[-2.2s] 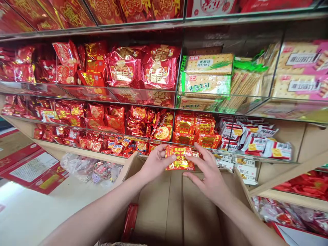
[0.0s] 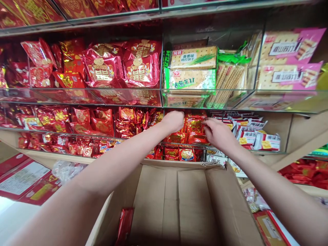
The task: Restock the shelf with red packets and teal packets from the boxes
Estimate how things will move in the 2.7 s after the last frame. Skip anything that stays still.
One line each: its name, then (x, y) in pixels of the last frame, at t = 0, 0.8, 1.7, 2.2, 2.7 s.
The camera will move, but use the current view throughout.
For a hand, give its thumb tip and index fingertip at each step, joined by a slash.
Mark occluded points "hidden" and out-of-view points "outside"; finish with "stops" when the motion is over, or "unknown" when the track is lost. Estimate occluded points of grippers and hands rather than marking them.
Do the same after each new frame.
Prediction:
red and gold snack packet: hidden hidden (196, 143) (174, 144) (168, 133)
left hand: (182, 118)/(181, 120) (183, 140)/(187, 137) (195, 139)/(192, 133) (172, 146)/(170, 136) (164, 133)/(163, 124)
right hand: (205, 125)/(200, 121) (198, 118)/(199, 114) (206, 140)/(208, 125) (208, 145)/(206, 138) (204, 136)/(202, 132)

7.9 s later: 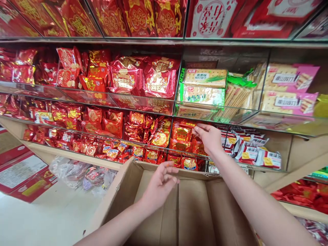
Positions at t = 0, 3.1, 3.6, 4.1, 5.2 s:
small red biscuit packet: hidden (218, 183) (205, 175) (207, 176) (189, 178)
left hand: (177, 177)/(174, 165) (102, 220)/(104, 219) (126, 214)/(128, 209) (127, 213)/(130, 211) (180, 183)/(184, 169)
right hand: (195, 126)/(196, 124) (215, 182)/(223, 186) (206, 181)/(208, 184) (209, 182)/(211, 183) (194, 177)/(196, 182)

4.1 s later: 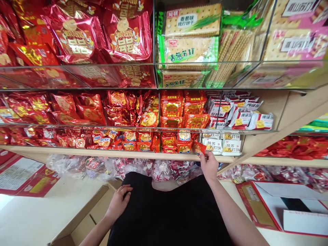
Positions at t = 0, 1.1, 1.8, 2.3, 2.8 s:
small red biscuit packet: (200, 148) (183, 153) (179, 138) (179, 137) hidden
left hand: (129, 193)/(132, 190) (175, 159)/(177, 146) (173, 158)/(175, 145) (171, 153)/(171, 140) (172, 153)/(171, 139)
right hand: (201, 153)/(203, 154) (187, 152)/(190, 155) (183, 140)/(185, 143) (176, 133)/(175, 132) (176, 139)/(173, 134)

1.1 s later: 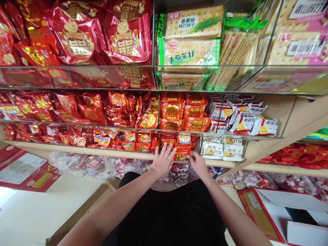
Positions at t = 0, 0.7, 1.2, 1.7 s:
small red biscuit packet: (182, 156) (179, 141) (178, 139) hidden
left hand: (173, 162)/(176, 148) (172, 161)/(174, 148) (170, 156)/(170, 142) (171, 155)/(171, 142)
right hand: (187, 155)/(189, 158) (182, 143)/(185, 146) (175, 135)/(175, 134) (175, 142)/(173, 136)

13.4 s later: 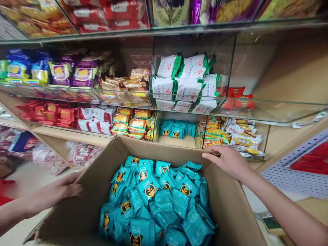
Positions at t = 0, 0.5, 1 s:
cardboard box of teal packets: (153, 195) (143, 195) (149, 183)
right hand: (204, 154)/(206, 155) (196, 158)/(195, 158) (173, 134)/(173, 126)

